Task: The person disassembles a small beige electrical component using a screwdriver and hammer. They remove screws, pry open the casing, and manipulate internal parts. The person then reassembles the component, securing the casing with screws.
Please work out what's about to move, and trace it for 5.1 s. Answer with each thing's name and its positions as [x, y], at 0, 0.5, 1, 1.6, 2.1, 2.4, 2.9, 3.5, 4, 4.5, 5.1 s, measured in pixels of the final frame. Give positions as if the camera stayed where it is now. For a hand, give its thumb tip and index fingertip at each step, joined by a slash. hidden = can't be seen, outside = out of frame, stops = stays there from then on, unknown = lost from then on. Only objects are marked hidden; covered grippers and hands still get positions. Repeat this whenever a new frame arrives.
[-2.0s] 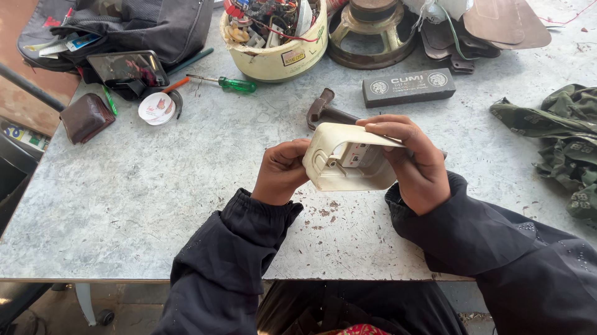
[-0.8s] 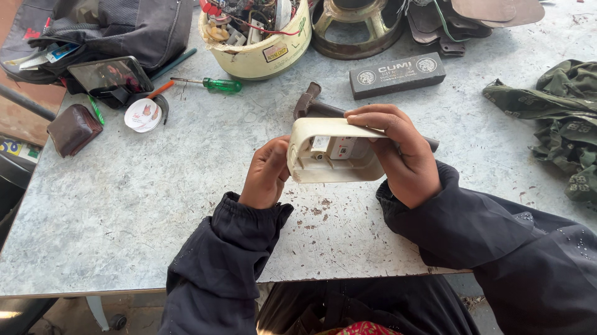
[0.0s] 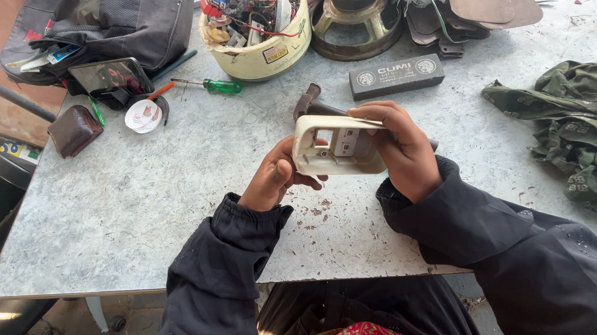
beige plastic switch box: [339, 146] [334, 133] [289, 145] [305, 152] [298, 148] [275, 134] [272, 131] [272, 132] [272, 132] [273, 129] [283, 136]
green screwdriver with yellow collar: hidden hidden [371, 162] [371, 162] [367, 158] [360, 148] [340, 155] [340, 151] [341, 150] [341, 151] [352, 139]
left hand: [280, 165]/[319, 135] [285, 136]/[316, 141] [272, 139]/[288, 113] [312, 167]/[304, 123] [307, 154]/[293, 124] [289, 143]/[269, 117] [290, 144]/[269, 115] [287, 139]/[266, 116] [288, 141]/[268, 117] [293, 145]/[271, 118] [296, 145]/[279, 120]
right hand: [379, 136]/[353, 116] [368, 137]/[345, 112] [324, 210]/[298, 178] [333, 175]/[329, 123] [353, 166]/[348, 138] [357, 148]/[359, 144] [342, 171]/[328, 145] [341, 158]/[327, 140] [342, 158]/[328, 138] [341, 162]/[335, 142] [356, 144]/[352, 132]

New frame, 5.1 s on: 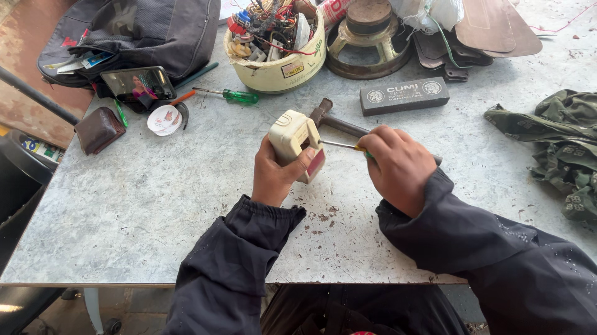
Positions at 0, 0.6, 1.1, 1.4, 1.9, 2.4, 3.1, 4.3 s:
beige plastic switch box: [297, 144] [325, 158] [325, 158] [327, 159] [325, 158] [326, 158] [328, 158] [324, 155]
green screwdriver with yellow collar: [362, 149] [356, 160] [349, 166] [351, 168] [351, 167] [353, 166] [354, 164] [346, 168]
left hand: [309, 152]/[294, 130] [337, 172]/[328, 141] [335, 174]/[327, 138] [336, 176]/[326, 135] [335, 180]/[323, 132] stops
right hand: [365, 154]/[361, 142] [353, 166]/[352, 153] [353, 171]/[350, 153] [352, 172]/[354, 154] [351, 172]/[351, 154] [353, 171]/[354, 155] [352, 169]/[355, 154] [352, 172]/[350, 157]

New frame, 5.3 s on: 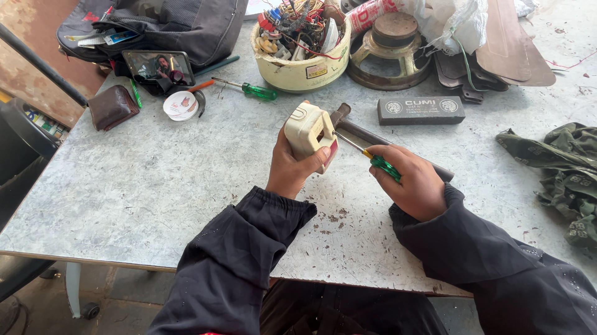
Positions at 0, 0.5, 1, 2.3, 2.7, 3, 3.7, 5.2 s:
beige plastic switch box: [312, 135] [317, 137] [318, 139] [306, 159] [294, 128] [279, 116] [290, 124] [360, 157]
claw hammer: [382, 142] [382, 142] [382, 142] [379, 141] [403, 118] [444, 101] [410, 121] [422, 155]
green screwdriver with yellow collar: [371, 157] [375, 161] [371, 166] [464, 160] stops
left hand: [328, 149]/[307, 109] [332, 161]/[316, 108] [332, 165]/[319, 109] [316, 141]/[291, 124] [286, 129]/[280, 114] [242, 114]/[268, 103] [254, 116]/[283, 111] [338, 151]/[352, 145]
right hand: [371, 171]/[370, 150] [374, 173]/[371, 154] [376, 172]/[361, 171] [381, 152]/[381, 129] [407, 132]/[408, 106] [451, 118]/[445, 99] [408, 143]/[409, 119] [357, 176]/[356, 162]

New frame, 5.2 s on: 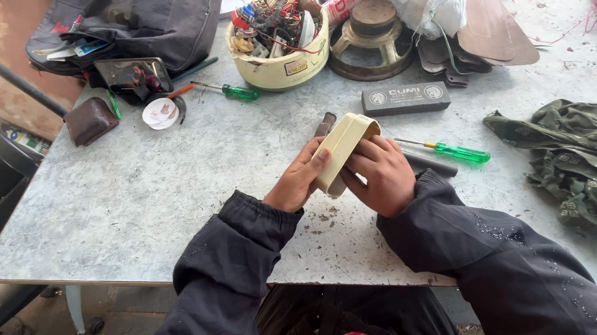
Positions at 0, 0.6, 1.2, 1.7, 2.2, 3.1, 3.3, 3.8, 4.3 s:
beige plastic switch box: [345, 154] [346, 156] [351, 157] [343, 159] [352, 164] [340, 151] [325, 132] [311, 135] [306, 125]
claw hammer: [396, 155] [396, 155] [396, 155] [396, 155] [396, 155] [396, 155] [396, 155] [371, 147] [379, 134]
left hand: [322, 149]/[337, 141] [330, 153]/[341, 142] [331, 157]/[343, 144] [310, 145]/[340, 146] [326, 151]/[348, 151] [310, 144]/[332, 137] [332, 158]/[299, 117] [312, 157]/[300, 118] [316, 150]/[283, 118]
right hand: [344, 174]/[341, 160] [343, 175]/[345, 158] [342, 181]/[342, 163] [340, 181]/[345, 164] [347, 174]/[347, 162] [368, 157]/[366, 146] [382, 136]/[380, 126] [366, 158]/[367, 134] [372, 138]/[372, 121]

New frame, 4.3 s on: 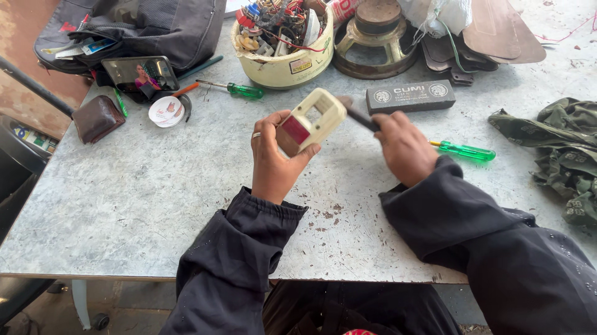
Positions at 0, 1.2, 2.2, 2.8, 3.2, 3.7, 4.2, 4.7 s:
beige plastic switch box: [310, 123] [313, 142] [318, 141] [319, 149] [324, 140] [315, 134] [320, 146] [324, 148]
claw hammer: [382, 130] [368, 131] [377, 135] [370, 141] [367, 151] [384, 132] [384, 138] [384, 128]
left hand: [319, 148]/[287, 116] [320, 164]/[303, 126] [321, 162]/[304, 130] [290, 130]/[314, 147] [297, 128]/[310, 141] [293, 132]/[300, 128] [321, 162]/[309, 128] [257, 110]/[253, 84]
right hand: [376, 136]/[375, 119] [382, 146]/[374, 112] [380, 145]/[375, 104] [371, 153]/[365, 114] [369, 162]/[356, 125] [380, 142]/[381, 104] [379, 144]/[377, 108] [384, 138]/[383, 100]

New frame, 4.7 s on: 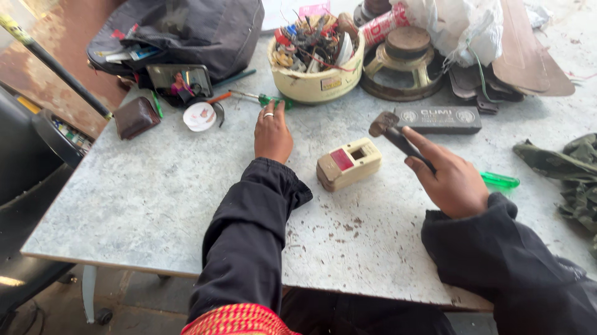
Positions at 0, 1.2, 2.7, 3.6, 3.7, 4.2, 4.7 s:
beige plastic switch box: [349, 164] [349, 164] [359, 169] [328, 151] [329, 152] [338, 174] [338, 174]
claw hammer: [412, 154] [418, 153] [422, 154] [424, 155] [423, 155] [424, 155] [420, 156]
green-handled screwdriver: [262, 99] [333, 127] [332, 154] [296, 132] [295, 132] [316, 136] [313, 126]
left hand: [282, 125]/[281, 101] [318, 116]/[319, 93] [368, 167]/[346, 136] [304, 125]/[299, 127] [309, 128]/[298, 127] [327, 134]/[323, 131] [321, 126]/[313, 107]

